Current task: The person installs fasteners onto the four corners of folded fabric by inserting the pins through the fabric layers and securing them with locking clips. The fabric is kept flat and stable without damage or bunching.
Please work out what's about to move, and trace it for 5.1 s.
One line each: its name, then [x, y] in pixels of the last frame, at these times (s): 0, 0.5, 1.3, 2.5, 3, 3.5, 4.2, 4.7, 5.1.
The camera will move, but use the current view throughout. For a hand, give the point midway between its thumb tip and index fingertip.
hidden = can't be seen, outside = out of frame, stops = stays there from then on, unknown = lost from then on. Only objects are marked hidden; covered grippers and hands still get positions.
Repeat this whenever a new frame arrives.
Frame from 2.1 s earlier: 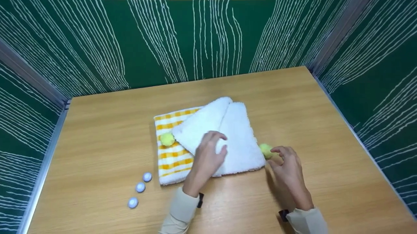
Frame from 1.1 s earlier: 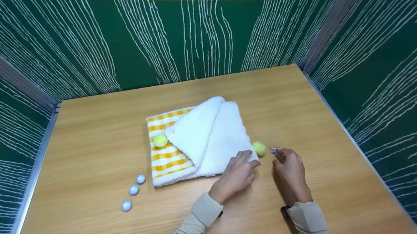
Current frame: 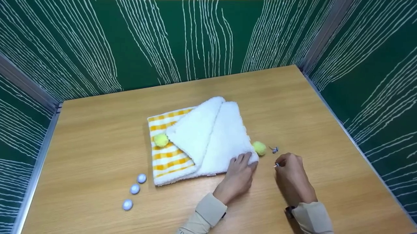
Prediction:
metal pin with light blue head: [276, 165] [274, 166] [273, 161] [248, 145] [238, 142] [234, 141] [233, 143] hidden hidden
left hand: [262, 165] [258, 163] [252, 150] [238, 143] [235, 143] [234, 144] [239, 148] [239, 156] [223, 163]
right hand: [285, 164] [282, 165] [281, 160] [256, 144] [245, 140] [242, 140] [240, 139] [241, 140] [241, 143]

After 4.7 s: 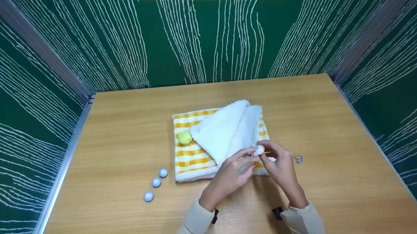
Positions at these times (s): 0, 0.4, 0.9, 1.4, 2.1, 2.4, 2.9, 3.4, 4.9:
light blue dome-shaped locking clip: [149, 196] [149, 196] [149, 196] [149, 196] [149, 195] [150, 196] [152, 196] [160, 190] [206, 165]
left hand: [265, 162] [247, 167] [211, 167] [185, 175] [164, 186] [163, 190] [163, 192] [172, 186] [218, 163]

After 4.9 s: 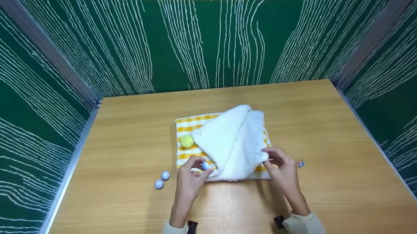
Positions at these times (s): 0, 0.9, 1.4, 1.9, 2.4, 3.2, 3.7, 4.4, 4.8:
light blue dome-shaped locking clip: [205, 166] [223, 159] [234, 156] [239, 154] [244, 154] [249, 157] [248, 158] [220, 139] hidden
left hand: [218, 165] [236, 160] [247, 157] [252, 155] [257, 154] [261, 158] [267, 162] [235, 138] [212, 133]

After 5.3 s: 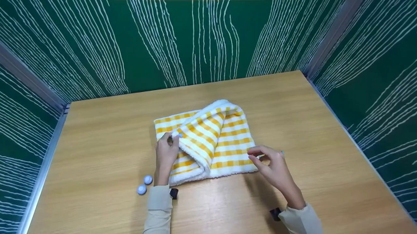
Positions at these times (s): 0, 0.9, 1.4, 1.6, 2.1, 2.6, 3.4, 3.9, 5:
left hand: [186, 134] [197, 139] [237, 155] [251, 163] [266, 173] [266, 175] [264, 176] [265, 174] [260, 164]
right hand: [256, 154] [260, 154] [272, 152] [279, 151] [287, 153] [287, 155] [284, 156] [284, 157] [283, 160]

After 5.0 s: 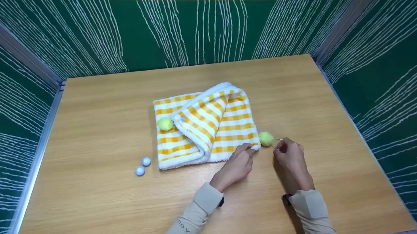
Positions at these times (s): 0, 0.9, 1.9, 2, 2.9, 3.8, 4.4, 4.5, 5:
metal pin with light blue head: [276, 148] [270, 146] [249, 134] [247, 134] [241, 132] [239, 133] [240, 134] [240, 134] [237, 133]
left hand: [261, 151] [250, 136] [242, 131] [242, 130] [244, 132] [243, 132] [242, 130] [241, 130] [244, 134]
right hand: [285, 148] [280, 145] [257, 134] [256, 133] [250, 131] [248, 132] stops

